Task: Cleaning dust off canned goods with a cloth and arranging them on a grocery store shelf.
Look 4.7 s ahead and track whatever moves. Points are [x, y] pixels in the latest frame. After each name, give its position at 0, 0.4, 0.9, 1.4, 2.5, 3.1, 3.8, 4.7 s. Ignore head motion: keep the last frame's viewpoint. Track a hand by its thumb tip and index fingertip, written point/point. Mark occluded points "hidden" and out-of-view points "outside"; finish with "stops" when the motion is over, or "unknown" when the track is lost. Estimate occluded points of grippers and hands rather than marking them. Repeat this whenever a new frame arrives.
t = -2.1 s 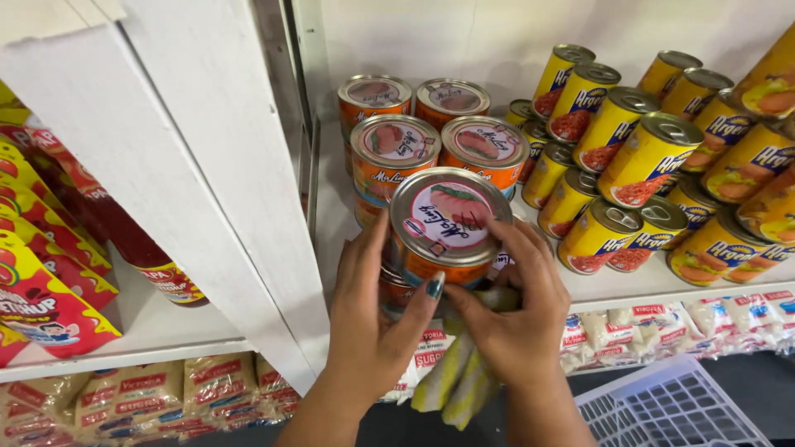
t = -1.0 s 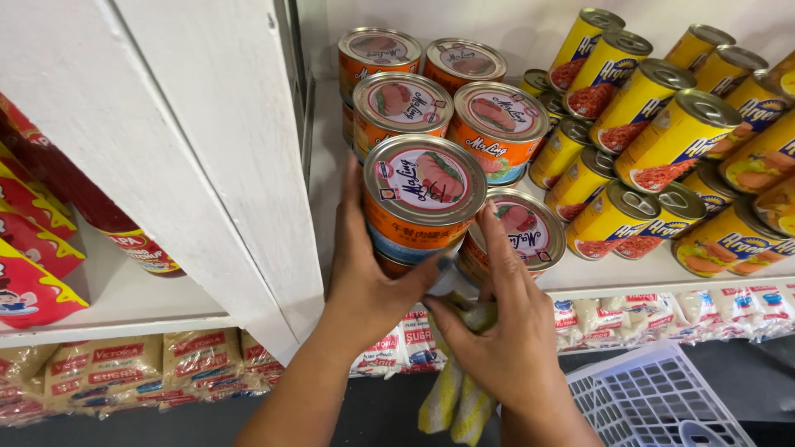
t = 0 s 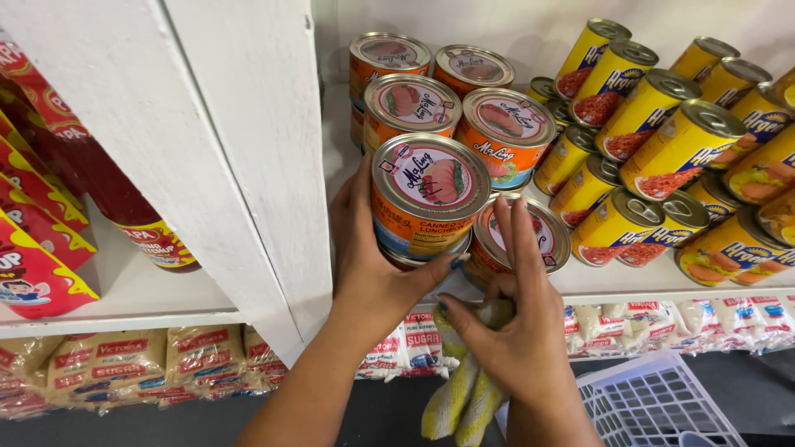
yellow and grey striped cloth: [467, 382] [477, 391] [469, 382] [468, 391] [477, 397] [749, 415] outside outside
left hand: [456, 260]/[372, 159] [451, 262]/[356, 161] [460, 260]/[369, 160] [454, 264]/[366, 159] [451, 262]/[377, 151] [615, 399]/[640, 398] outside outside
right hand: [450, 311]/[528, 202] [453, 343]/[518, 228] [457, 304]/[503, 204] [447, 315]/[496, 213] [459, 316]/[512, 213] [791, 352]/outside outside/[560, 422] outside/[558, 446]

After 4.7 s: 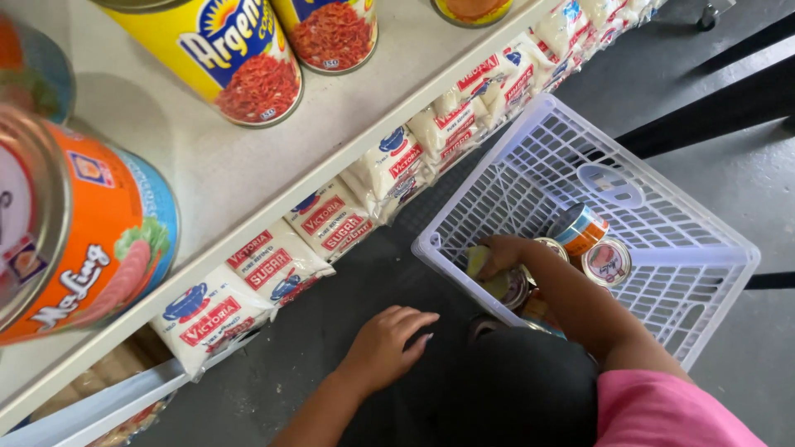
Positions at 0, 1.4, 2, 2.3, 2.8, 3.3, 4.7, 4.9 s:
orange Ma Ling luncheon meat can: [509, 286] hidden hidden hidden hidden outside hidden hidden
yellow and grey striped cloth: [487, 271] hidden hidden hidden hidden [272, 163] hidden hidden

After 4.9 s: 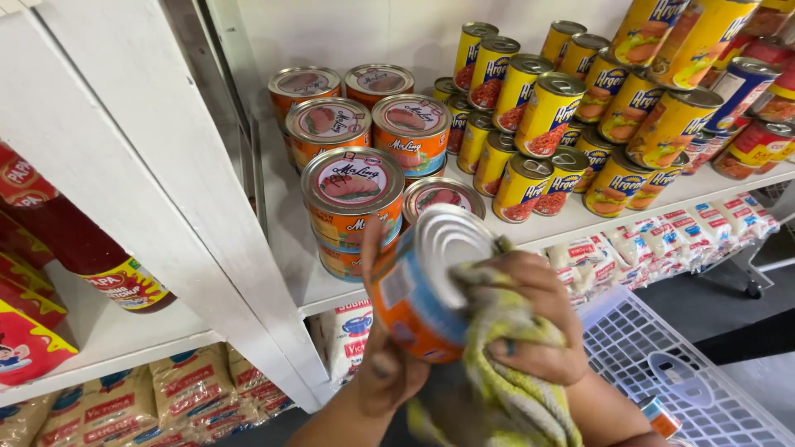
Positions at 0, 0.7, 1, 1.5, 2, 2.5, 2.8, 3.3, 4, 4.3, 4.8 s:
orange Ma Ling luncheon meat can: [432, 286] [412, 303] [454, 291] [421, 315] [427, 300] [434, 292] [447, 301] [431, 305] [445, 310] [444, 300] [443, 286]
yellow and grey striped cloth: [512, 366] [489, 320] [519, 266] [456, 321] [487, 307] [514, 290] [536, 297] [490, 334] [530, 295] [514, 306] [524, 282]
left hand: [402, 357]/[400, 246] [455, 382]/[380, 221] [468, 379]/[419, 276] [445, 347]/[438, 256] [427, 351]/[421, 254] [432, 340]/[408, 248] [435, 356]/[407, 267] [446, 340]/[435, 278] [446, 361]/[413, 276] [420, 352]/[417, 258] [446, 342]/[404, 253]
right hand: [471, 350]/[487, 346] [480, 345]/[454, 245] [499, 329]/[476, 243] [441, 354]/[412, 304] [469, 319]/[483, 294] [490, 331]/[495, 283] [475, 371]/[519, 273] [472, 348]/[458, 333] [504, 313]/[510, 279] [506, 343]/[495, 290] [499, 291]/[499, 235]

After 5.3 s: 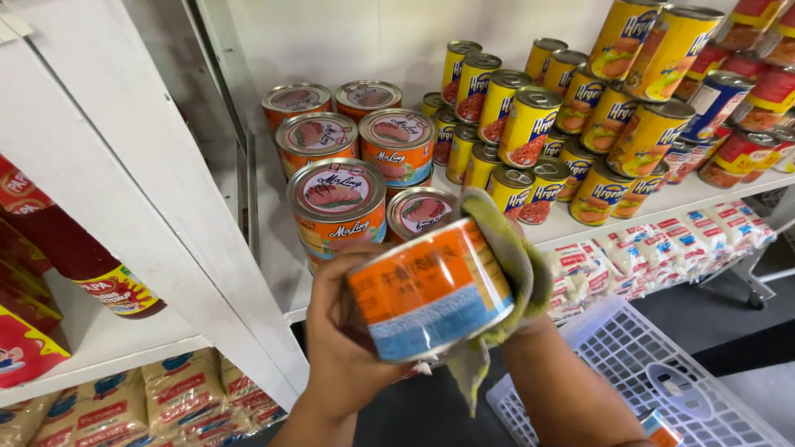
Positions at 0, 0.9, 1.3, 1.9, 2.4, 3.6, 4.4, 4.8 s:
orange Ma Ling luncheon meat can: [430, 292] [414, 249] [466, 286] [434, 197] [424, 197] [448, 224] stops
yellow and grey striped cloth: [509, 283] [547, 254] [561, 349] [489, 249] [476, 271] [483, 304] stops
left hand: [429, 349]/[373, 263] [395, 322]/[347, 233] [450, 330]/[455, 293] [400, 254]/[375, 198] [424, 261]/[367, 196] [409, 255]/[331, 195] [385, 250]/[339, 199] [386, 252]/[309, 207]
right hand: [480, 310]/[488, 250] [585, 256]/[529, 249] [505, 359]/[491, 228] [461, 247]/[467, 179] [450, 248]/[467, 161] [441, 262]/[465, 222] [448, 261]/[466, 236] [441, 263]/[464, 237]

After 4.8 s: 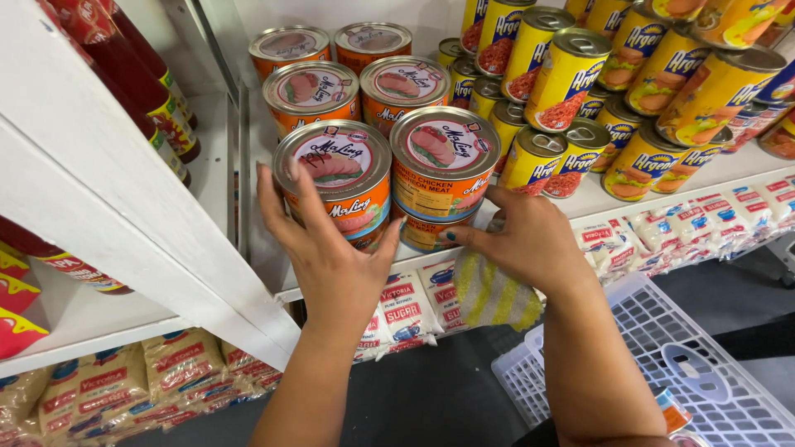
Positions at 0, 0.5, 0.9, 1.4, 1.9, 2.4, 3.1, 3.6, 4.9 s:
orange Ma Ling luncheon meat can: [335, 181] [374, 194] stops
orange Ma Ling luncheon meat can: hidden hidden hidden outside [663, 405] [648, 353] [523, 324] [490, 274] [551, 276]
yellow and grey striped cloth: [493, 289] [620, 284] outside outside [777, 425] [697, 382] [597, 332] [573, 271] [604, 295]
left hand: [393, 221]/[301, 166] [529, 405]/[544, 390] [603, 403]/[628, 367] outside [661, 400]/[641, 388] [652, 376]/[631, 328] [519, 390]/[492, 288] [464, 343]/[465, 230] [542, 336]/[574, 220]
right hand: [455, 236]/[483, 208] [607, 307]/[595, 235] outside outside/[736, 439] outside [697, 392]/[692, 351] [603, 386]/[601, 347] [591, 216]/[554, 186] [617, 308]/[645, 233]

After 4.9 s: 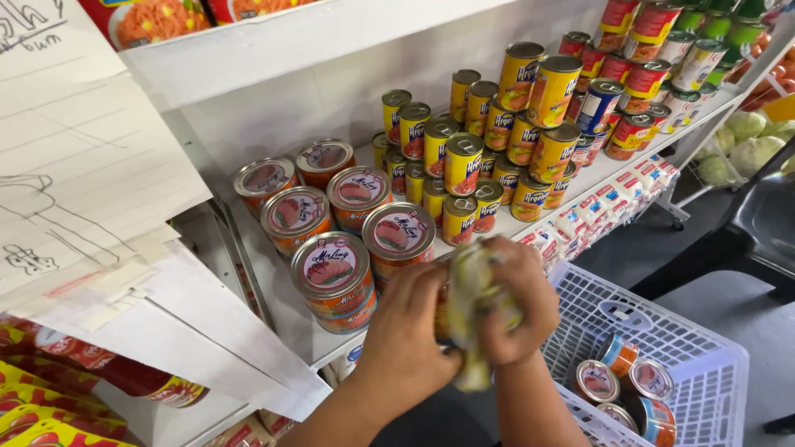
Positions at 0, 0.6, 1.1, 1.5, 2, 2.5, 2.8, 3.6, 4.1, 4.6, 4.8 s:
orange Ma Ling luncheon meat can: [447, 308] [452, 294] [459, 296] [476, 296] [478, 293] [472, 300] [469, 296] [427, 289] [411, 309] [384, 256] [365, 257]
yellow and grey striped cloth: [475, 310] [479, 299] [484, 303] [516, 296] [524, 287] [522, 294] [513, 304] [501, 346] [465, 364] [469, 336] [435, 335]
left hand: [455, 342]/[448, 276] [466, 322]/[464, 261] [470, 322]/[467, 256] [469, 327]/[469, 260] [468, 333]/[469, 259] [472, 334]/[467, 262] [463, 337]/[471, 268] [427, 329]/[432, 302] [409, 347]/[400, 249] [318, 243]/[364, 221] [305, 219]/[359, 220]
right hand: [483, 315]/[483, 273] [474, 303]/[487, 267] [480, 297]/[491, 262] [522, 284]/[529, 246] [538, 262]/[530, 237] [532, 259]/[528, 241] [536, 291]/[529, 258] [510, 341]/[486, 307] [463, 345]/[452, 324] [448, 311]/[452, 215] [378, 317]/[365, 223]

